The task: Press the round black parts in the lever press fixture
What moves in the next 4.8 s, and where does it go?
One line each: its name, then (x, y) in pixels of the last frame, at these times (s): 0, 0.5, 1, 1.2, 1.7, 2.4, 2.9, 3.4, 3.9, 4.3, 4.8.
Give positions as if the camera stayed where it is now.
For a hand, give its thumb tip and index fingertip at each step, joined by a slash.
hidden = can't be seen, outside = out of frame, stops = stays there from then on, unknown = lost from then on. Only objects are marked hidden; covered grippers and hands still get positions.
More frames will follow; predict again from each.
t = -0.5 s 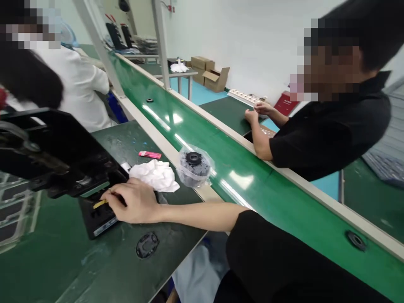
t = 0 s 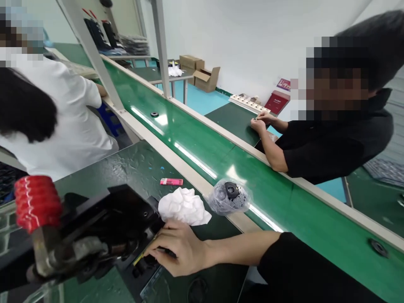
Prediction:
round black part: (198, 290) (198, 290) (198, 290) (198, 290) outside (196, 302) (198, 298) (198, 294) (199, 294) (200, 295) (200, 290)
thin metal pick tool: hidden hidden hidden hidden (156, 251) (199, 271) (201, 270) (200, 280) (197, 288) (196, 293) (197, 283)
right hand: (151, 254)/(147, 259) (152, 250)/(148, 256) (152, 256)/(149, 257) (152, 260)/(149, 260) (157, 256)/(150, 262) (193, 277)/(192, 277) (196, 277)/(197, 275) (194, 288)/(197, 298) (195, 293)/outside (193, 298)/outside (191, 291)/(197, 298)

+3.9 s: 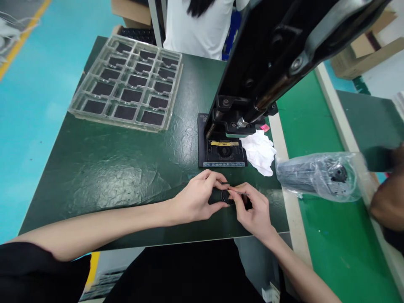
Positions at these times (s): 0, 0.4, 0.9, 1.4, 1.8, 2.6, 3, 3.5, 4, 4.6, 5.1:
round black part: (339, 174) (339, 174) (339, 174) (339, 174) (339, 174) (339, 174) (339, 174) (339, 174) (339, 174) (340, 170) (347, 178)
thin metal pick tool: (237, 191) (234, 192) (244, 187) (248, 185) (237, 189) (237, 188) (235, 189) (236, 189) (250, 185) hidden hidden
left hand: (226, 204)/(225, 185) (225, 203)/(223, 188) (228, 205)/(217, 187) (226, 207)/(217, 189) (226, 206)/(218, 190) (226, 205)/(218, 190) (225, 206)/(219, 189) (222, 202)/(219, 189) (226, 201)/(213, 186) (225, 205)/(222, 186) (230, 205)/(229, 183)
right hand: (233, 192)/(231, 196) (229, 193)/(229, 199) (238, 186)/(235, 194) (248, 187)/(250, 164) (243, 188)/(235, 183) (240, 189)/(246, 172) (237, 191)/(235, 186) (234, 193)/(234, 197) (252, 186)/(252, 194) (348, 173)/(351, 165) (343, 181)/(346, 170)

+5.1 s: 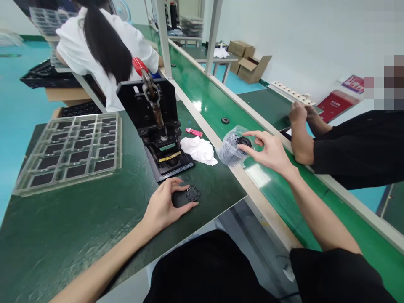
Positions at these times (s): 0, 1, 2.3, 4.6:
round black part: (193, 194) (171, 163) (171, 163) hidden
round black part: (244, 143) (206, 195) (206, 195) (204, 187)
press lever with red handle: (140, 66) (140, 66) (159, 129) (139, 65)
left hand: (194, 202)/(181, 184) (173, 169)/(162, 157) (172, 175)/(146, 162) (195, 199)/(215, 193)
right hand: (239, 146)/(243, 139) (220, 186)/(215, 185) (157, 128)/(156, 118) (257, 126)/(264, 127)

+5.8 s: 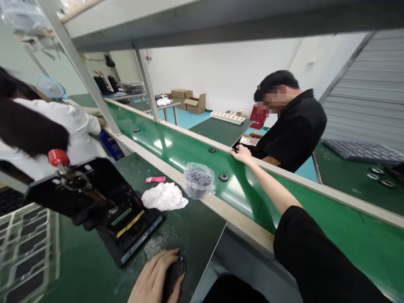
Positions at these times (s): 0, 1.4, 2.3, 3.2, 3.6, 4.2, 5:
round black part: (235, 149) (233, 157) stops
round black part: hidden outside outside outside outside outside (124, 296)
thin metal pick tool: hidden (132, 224) (135, 225) (135, 225) (152, 223) (177, 253) (205, 214)
right hand: (232, 151)/(235, 149) (126, 230)/(136, 230) (129, 229)/(136, 231) (129, 230)/(136, 231) (145, 232)/(156, 234) (174, 259)/(176, 267) (203, 216)/(201, 222)

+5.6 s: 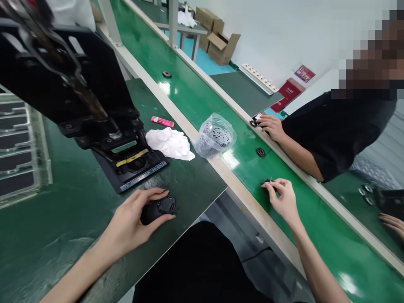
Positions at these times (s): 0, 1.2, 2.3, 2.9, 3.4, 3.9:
round black part: (165, 205) (160, 213) (161, 213) (162, 212) (161, 212) (141, 190)
round black part: (267, 185) (170, 194) (181, 187) stops
thin metal pick tool: (274, 182) (156, 183) (140, 164) (171, 199) (164, 201) (185, 183)
left hand: (172, 215)/(163, 192) (170, 225)/(164, 203) (170, 226)/(163, 203) (170, 224)/(162, 201) (170, 224)/(162, 201) (155, 196)/(135, 181)
right hand: (263, 183)/(260, 186) (154, 186)/(148, 181) (134, 166)/(143, 170) (169, 199)/(170, 207) (164, 203)/(166, 212) (190, 176)/(185, 186)

